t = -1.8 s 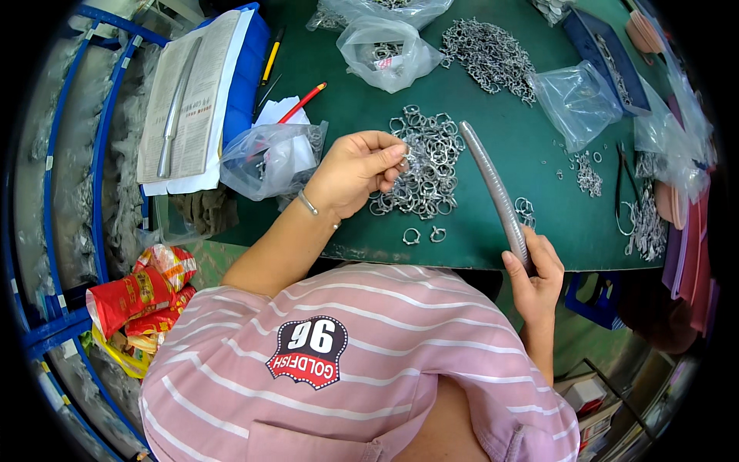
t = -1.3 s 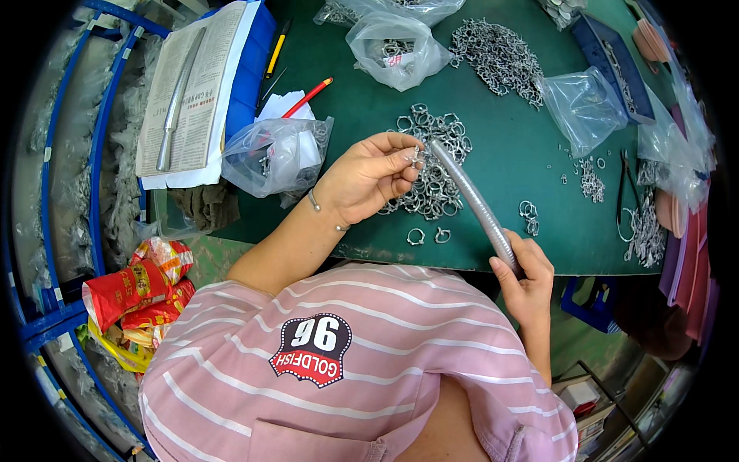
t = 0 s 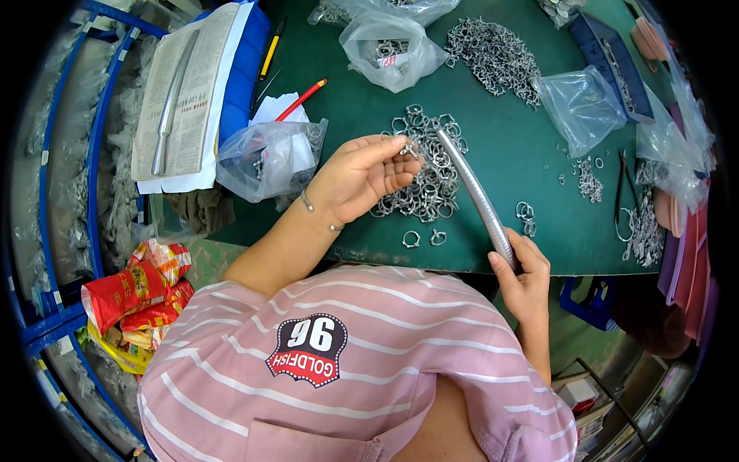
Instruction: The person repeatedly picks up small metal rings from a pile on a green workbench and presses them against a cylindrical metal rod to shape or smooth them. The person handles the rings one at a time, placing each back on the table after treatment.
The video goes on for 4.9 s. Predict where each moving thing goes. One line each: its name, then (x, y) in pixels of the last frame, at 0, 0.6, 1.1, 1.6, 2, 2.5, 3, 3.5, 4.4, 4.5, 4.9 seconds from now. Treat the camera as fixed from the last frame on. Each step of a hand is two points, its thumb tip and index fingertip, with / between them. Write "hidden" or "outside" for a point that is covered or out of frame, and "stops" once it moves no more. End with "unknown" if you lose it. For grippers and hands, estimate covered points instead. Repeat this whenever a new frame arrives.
tapered metal ring mandrel: (480, 198) (587, 211) (552, 198) (512, 154) (543, 152) (542, 155) (552, 158) (461, 199) (424, 197) (425, 200) (473, 184)
small silver ring: (410, 148) (531, 213) hidden hidden hidden hidden hidden hidden hidden hidden hidden
small silver ring: (438, 238) (440, 236) (442, 235) (470, 218) (473, 216) (471, 220) (471, 224) (405, 137) (431, 200) (431, 202) (474, 192)
left hand: (393, 136)/(415, 144) (521, 218)/(526, 206) (431, 233)/(438, 224) (461, 218)/(480, 188) (450, 198)/(453, 206) (454, 196)/(456, 232) (459, 205)/(459, 230) (400, 149)/(406, 126) (426, 225)/(435, 186) (426, 228)/(434, 191) (404, 203)/(407, 180)
right hand: (494, 255)/(503, 229) (560, 262)/(570, 246) (532, 257)/(542, 237) (473, 237)/(495, 203) (477, 226)/(502, 200) (476, 229)/(497, 201) (474, 229)/(497, 203) (491, 253)/(499, 222) (470, 249)/(480, 215) (469, 252)/(478, 218) (480, 247)/(492, 218)

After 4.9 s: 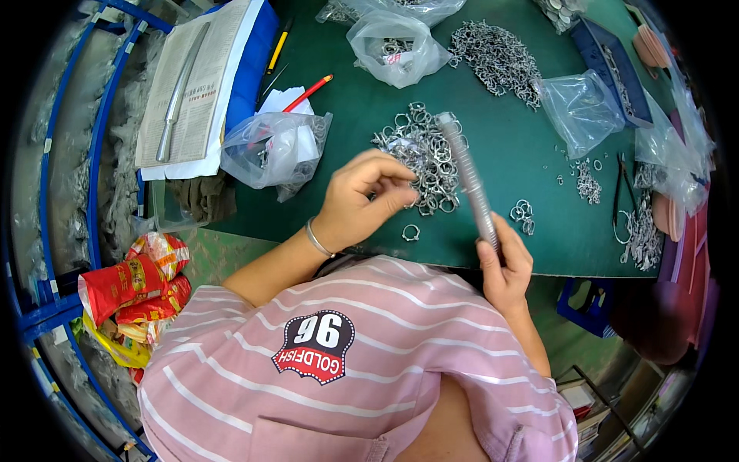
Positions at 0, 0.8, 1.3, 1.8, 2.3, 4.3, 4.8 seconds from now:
tapered metal ring mandrel: (472, 181) (490, 172) (493, 171) (495, 171) (491, 173) (462, 178) (450, 183)
white paper label marked 114: (403, 150) (398, 151) (410, 153) (413, 154) (401, 156) (487, 120) (487, 120)
small silver ring: (473, 188) (488, 174) (493, 173) (495, 173) (491, 173) (464, 179) (453, 184)
left hand: (404, 197)/(408, 174) (389, 154)/(376, 142) (397, 161)/(388, 145) (395, 163)/(389, 151) (398, 153)/(395, 139) outside/(265, 429) unknown
right hand: (479, 243)/(491, 215) (490, 232)/(501, 208) (491, 233)/(502, 210) (493, 233)/(503, 210) (492, 233)/(504, 210) (477, 240)/(496, 212) (469, 242)/(488, 215)

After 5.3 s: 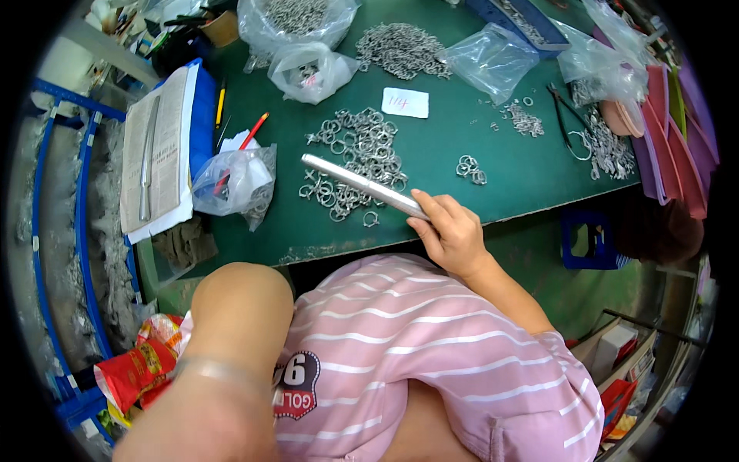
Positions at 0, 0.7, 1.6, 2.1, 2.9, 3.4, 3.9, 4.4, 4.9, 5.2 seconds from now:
tapered metal ring mandrel: (367, 186) (363, 187) (321, 209) (325, 212) (409, 131) (407, 147) (407, 147) (402, 153) (398, 157) (395, 162)
small silver ring: (369, 187) (364, 186) (316, 207) (320, 211) hidden hidden hidden hidden hidden hidden
small silver ring: hidden hidden hidden hidden (325, 168) (336, 149) (338, 149) (330, 145) stops
right hand: (415, 219)/(419, 191) (419, 223)/(417, 190) (385, 236)/(369, 225) (398, 251)/(374, 229) (433, 196)/(431, 168) (430, 205)/(431, 180) (430, 203)/(430, 180) (428, 207)/(427, 186) (426, 210)/(425, 188) (424, 213)/(423, 192)

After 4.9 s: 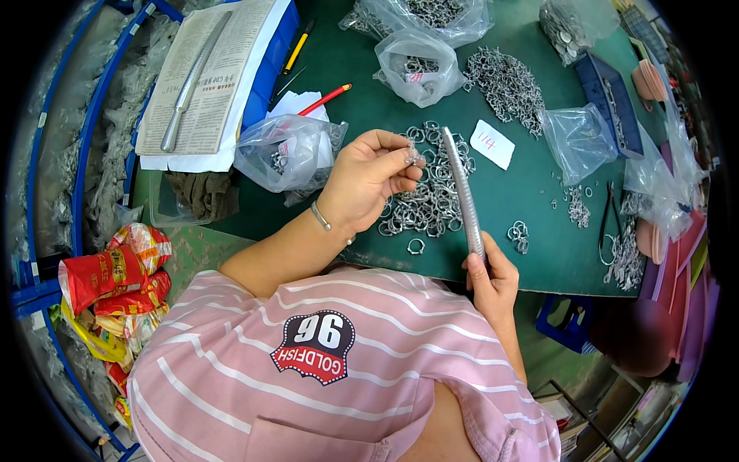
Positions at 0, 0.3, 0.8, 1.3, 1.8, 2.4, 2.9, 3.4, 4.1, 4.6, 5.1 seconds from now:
tapered metal ring mandrel: (464, 193) (459, 196) (454, 201) (433, 201) (428, 210) (468, 188) (478, 196) (464, 201) (451, 204) stops
small silver ring: (412, 157) (414, 155) (409, 144) (437, 200) (438, 218) (280, 154) hidden hidden hidden hidden hidden
small silver ring: hidden hidden hidden hidden hidden (364, 192) (386, 190) (402, 168) (402, 164) (402, 160) (407, 152)
left hand: (405, 152)/(408, 145) (401, 146)/(409, 137) (388, 141)/(402, 119) (426, 214)/(433, 170) (430, 232)/(443, 203) (274, 153)/(274, 134) (382, 200)/(379, 187) (379, 163)/(396, 161) (380, 150)/(394, 156) (384, 147)/(399, 159) (390, 157)/(401, 137)
right hand: (469, 256)/(474, 232) (466, 258)/(471, 235) (466, 262)/(477, 235) (460, 256)/(476, 228) (460, 260)/(474, 231) (475, 248)/(489, 220) (480, 257)/(493, 233) (473, 260)/(485, 233) (464, 260)/(476, 234) stops

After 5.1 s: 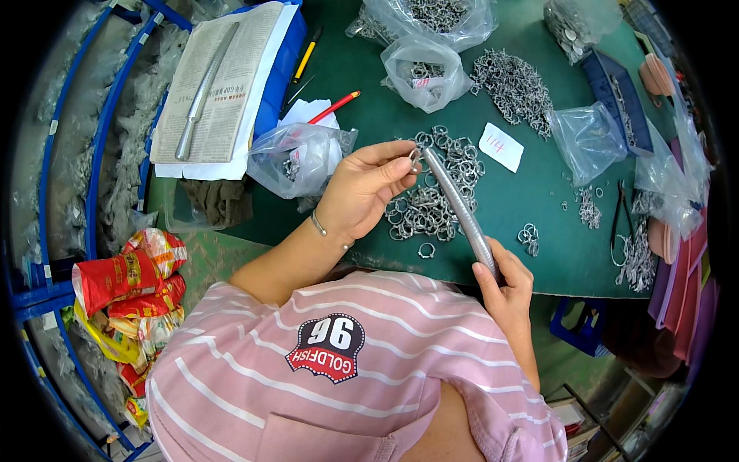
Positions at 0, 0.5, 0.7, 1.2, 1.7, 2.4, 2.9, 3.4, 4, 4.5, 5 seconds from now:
tapered metal ring mandrel: (461, 209) (437, 210) (432, 214) (467, 212) (477, 209) (461, 212) (455, 214) (447, 217) (429, 222) (493, 208) (494, 209)
small silver ring: (416, 157) (443, 210) (438, 216) hidden hidden hidden hidden hidden hidden hidden hidden
small silver ring: (378, 174) (378, 174) (378, 174) (378, 174) (389, 171) (402, 167) (403, 157) (430, 191) (442, 228) (423, 73) hidden
small silver ring: (401, 142) (401, 142) (401, 142) (401, 142) (401, 142) (401, 142) (401, 142) (401, 142) (401, 142) (401, 142) (419, 151)
left hand: (399, 162)/(409, 142) (428, 229)/(440, 178) (430, 237)/(443, 202) (307, 161)/(308, 132) (382, 174)/(382, 165) (398, 166)/(410, 154) (397, 156)/(397, 122) (422, 206)/(430, 175) (438, 249)/(450, 214) (418, 92)/(410, 71) (412, 154)/(414, 146)
right hand: (476, 265)/(488, 238) (469, 263)/(480, 233) (469, 263)/(480, 235) (486, 266)/(499, 238) (488, 266)/(503, 239) (477, 265)/(488, 239) (473, 265)/(486, 239) (471, 266)/(484, 239) (468, 265)/(478, 237) (494, 266)/(508, 240) (495, 265)/(507, 241)

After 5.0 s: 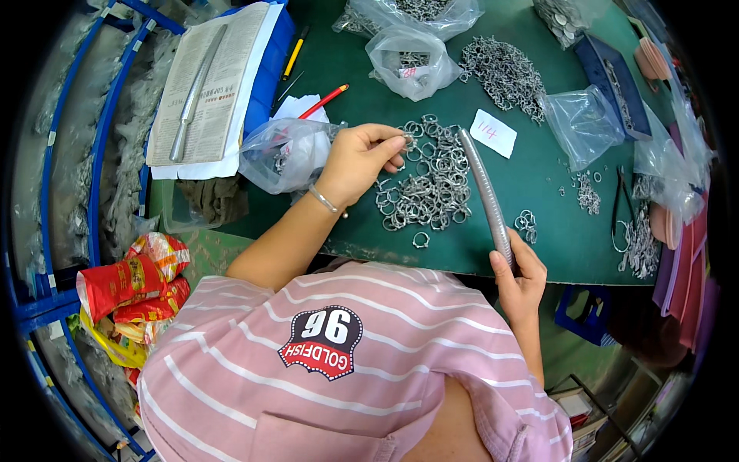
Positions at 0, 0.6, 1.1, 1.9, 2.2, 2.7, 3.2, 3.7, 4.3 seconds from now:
tapered metal ring mandrel: (488, 196) (479, 195) (464, 208) (430, 204) (433, 208) (456, 200) (472, 198) (484, 186) (563, 175)
small silver ring: (409, 141) (414, 151) (419, 152) (440, 205) (437, 210) (273, 147) hidden hidden hidden
small silver ring: hidden hidden hidden hidden hidden hidden (403, 163) (421, 175) (525, 229)
left hand: (403, 145)/(404, 137) (403, 148)/(416, 132) (407, 157)/(410, 117) (428, 223)/(442, 192) (428, 225)/(440, 197) (275, 159)/(276, 139) (400, 163)/(399, 155) (408, 157)/(422, 167) (412, 197)/(418, 194)
right hand: (492, 254)/(504, 229) (484, 252)/(497, 226) (480, 257)/(491, 230) (471, 251)/(481, 223) (468, 256)/(480, 224) (475, 255)/(484, 226) (485, 253)/(497, 224) (481, 247)/(489, 226) (528, 226)/(539, 213)

